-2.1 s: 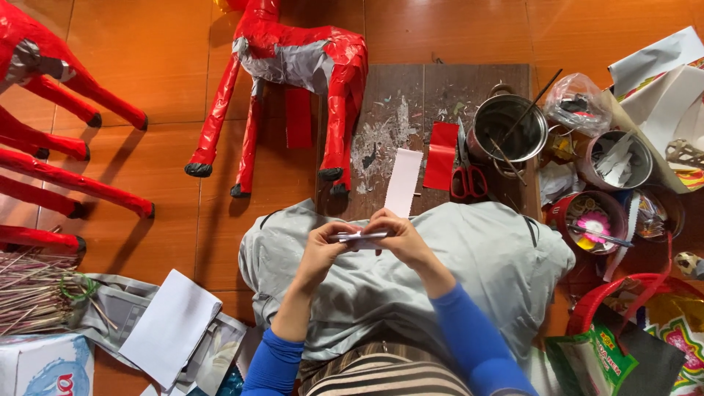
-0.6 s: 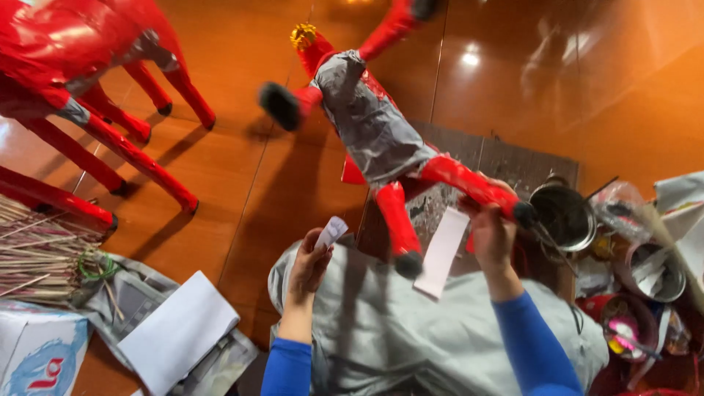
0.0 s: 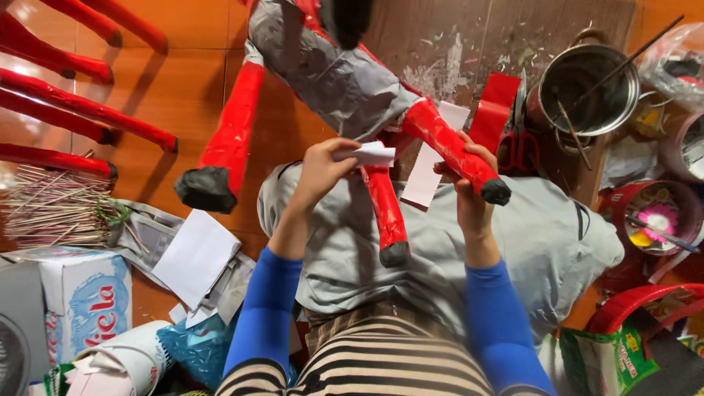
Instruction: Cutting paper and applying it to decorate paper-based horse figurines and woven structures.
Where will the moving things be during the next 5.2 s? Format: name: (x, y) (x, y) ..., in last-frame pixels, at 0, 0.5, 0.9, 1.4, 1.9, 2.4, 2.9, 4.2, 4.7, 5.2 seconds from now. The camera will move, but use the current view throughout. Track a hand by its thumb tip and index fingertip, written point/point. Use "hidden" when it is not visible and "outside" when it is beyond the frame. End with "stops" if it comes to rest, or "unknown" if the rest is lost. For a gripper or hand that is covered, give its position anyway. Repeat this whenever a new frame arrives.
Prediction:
red paper horse figurine: (330, 72) (351, 84) (351, 86) (344, 84) (310, 46) outside (267, 4) stops
small folded paper piece: (367, 155) (384, 140) hidden hidden hidden hidden hidden hidden hidden hidden
red paper strip with white back: (493, 110) (493, 110) (493, 110) (493, 110) (493, 110) (493, 110) (509, 112) (394, 142) stops
thin wooden glue brush: (572, 132) (572, 132) (572, 132) (572, 132) (572, 132) (572, 132) (572, 132) (560, 117) (544, 124) (396, 135)
left hand: (355, 159)/(358, 145) (377, 137)/(381, 131) (388, 150)/(380, 144) (385, 144)/(386, 137) (344, 176)/(345, 168) (367, 165)/(365, 162) (363, 168)/(362, 168) (398, 156)/(400, 149) (397, 155)/(404, 148) (402, 158)/(407, 155)
right hand: (466, 186)/(469, 144) (449, 192)/(453, 154) (443, 192)/(450, 155) (443, 193)/(454, 157) (398, 122)/(421, 80) (366, 129)/(359, 90) (490, 156)/(487, 149) (566, 156)/(573, 135) (543, 155)/(535, 148) (429, 166)/(421, 154)

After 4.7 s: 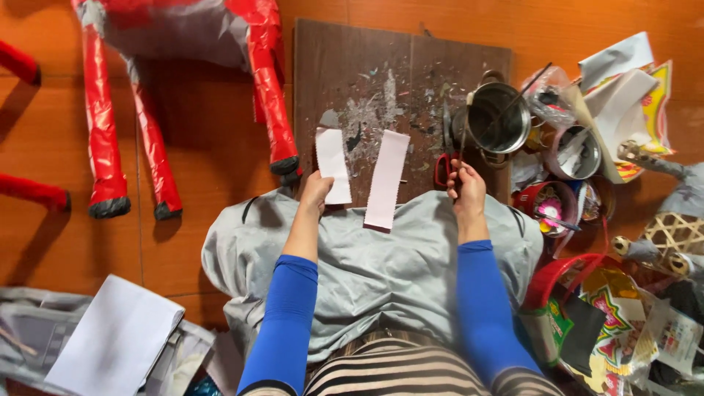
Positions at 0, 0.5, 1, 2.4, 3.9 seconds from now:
red paper strip with white back: (332, 166) (332, 165) (330, 158) (338, 159) (387, 156)
thin wooden glue brush: (463, 141) (338, 161) (336, 175) (347, 148) (518, 152)
left hand: (334, 178)/(338, 170) (338, 179)/(342, 176) (334, 174)/(334, 178) (330, 174)/(332, 175) (350, 169)/(363, 169)
right hand: (463, 166)/(455, 160) (375, 187)/(365, 177) (373, 212)/(364, 195) (371, 185)/(360, 164) (393, 204)/(383, 196)

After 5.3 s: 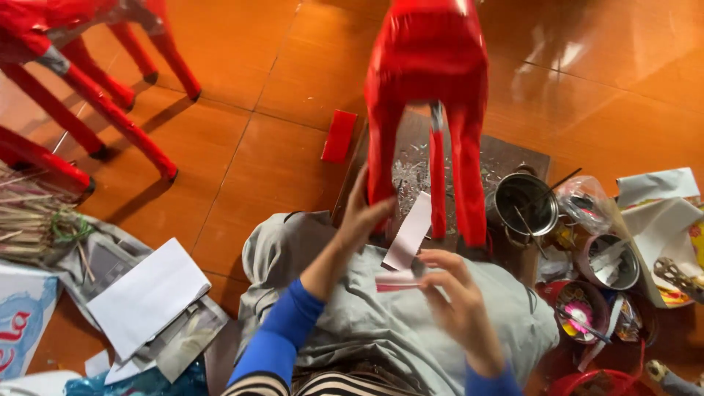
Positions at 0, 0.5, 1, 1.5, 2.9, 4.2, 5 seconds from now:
red paper horse figurine: (429, 61) (455, 109) (454, 111) (452, 112) (458, 112) (467, 117) (465, 113)
red paper strip with white back: (398, 282) (439, 204) (459, 156) (454, 149) (447, 154) (449, 154) (441, 149)
left hand: (393, 203)/(375, 160) (371, 134)/(414, 142) (397, 119)/(426, 123) (394, 124)/(416, 131) (434, 158)/(395, 94) (438, 165)/(410, 104) (434, 163)/(409, 101)
right hand: (419, 283)/(425, 281) (458, 206)/(461, 208) (478, 132)/(479, 143) (475, 120)/(481, 129) (504, 177)/(515, 156) (451, 177)/(446, 169) (438, 159)/(445, 147)

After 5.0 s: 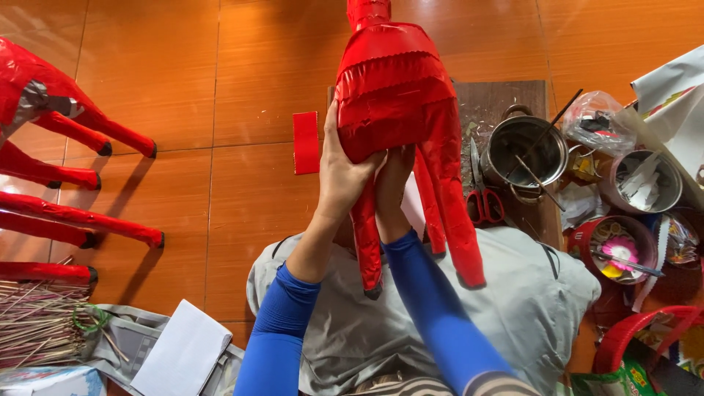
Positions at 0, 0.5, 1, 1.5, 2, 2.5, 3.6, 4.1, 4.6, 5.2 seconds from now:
red paper horse figurine: (394, 90) (378, 70) (369, 69) (368, 81) (370, 96) (375, 95) (412, 93) (429, 91) (442, 106) (430, 108)
red paper strip with white back: (391, 132) (374, 112) (366, 110) (365, 124) (372, 136) (380, 132) (413, 133) hidden hidden hidden
left hand: (385, 151)/(333, 98) (370, 131)/(314, 87) (363, 129)/(307, 84) (363, 148)/(310, 97) (367, 157)/(318, 112) (367, 149)/(363, 117) (386, 227)/(382, 207) (355, 198)/(337, 182) (361, 198)/(345, 187) (362, 203)/(350, 193)
right hand: (397, 139)/(401, 122) (384, 128)/(397, 118) (369, 119)/(389, 106) (368, 115)/(369, 104) (448, 130)/(450, 113) (404, 144)/(396, 111) (371, 283)/(381, 224) (455, 205)/(468, 192) (455, 199)/(464, 193) (458, 199)/(481, 179)

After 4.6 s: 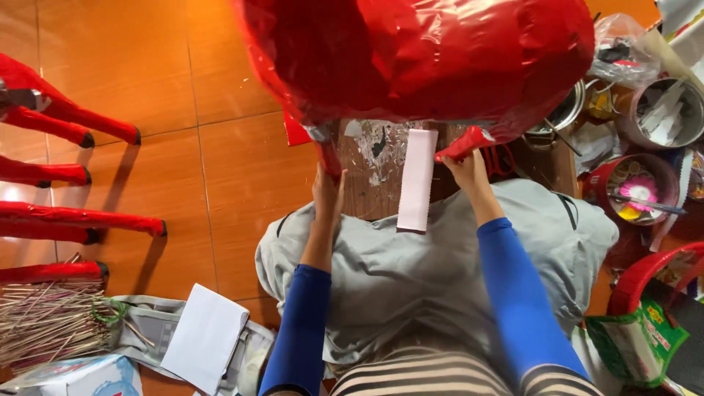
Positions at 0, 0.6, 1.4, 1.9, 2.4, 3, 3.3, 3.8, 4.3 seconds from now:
red paper horse figurine: (418, 55) (406, 60) (416, 51) (141, 120) (131, 149) (146, 142) (149, 139) (153, 123) (155, 112)
left hand: (344, 167)/(326, 156) (346, 172)/(332, 162) (321, 125)/(327, 115) (165, 148)/(158, 137) (178, 174)/(156, 157) (129, 168)/(86, 165) (123, 168)/(86, 157) (151, 165)/(141, 163) (159, 160)/(134, 153)
right hand: (442, 157)/(451, 149) (445, 155)/(468, 131) (428, 157)/(445, 136) (427, 163)/(438, 136) (429, 167)/(435, 138) (398, 159)/(401, 154) (215, 184)/(184, 148) (198, 154)/(184, 139) (198, 163)/(167, 135)

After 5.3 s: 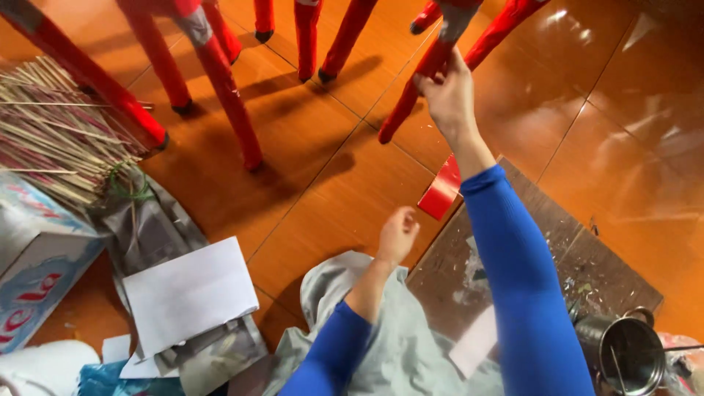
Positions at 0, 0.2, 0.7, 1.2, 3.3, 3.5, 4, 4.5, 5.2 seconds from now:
red paper horse figurine: (445, 17) (421, 19) (409, 28) (398, 36) hidden hidden hidden hidden hidden
stack of white paper sheets: (190, 295) (190, 295) (190, 295) (190, 295) (190, 295) (180, 292) (159, 301) (181, 387) outside
gray patterned sheet: (154, 234) (154, 234) (154, 234) (154, 234) (154, 234) (154, 234) (154, 234) (154, 234) (171, 292)
left hand: (411, 213)/(407, 201) (418, 219)/(416, 211) (441, 220)/(439, 216) (432, 249)/(428, 243) (255, 301)/(252, 298) (223, 307)/(207, 293) (198, 313)/(200, 302) (249, 378)/(249, 374) (258, 334)/(250, 336)
right hand: (417, 78)/(427, 47) (407, 41)/(418, 9) unknown

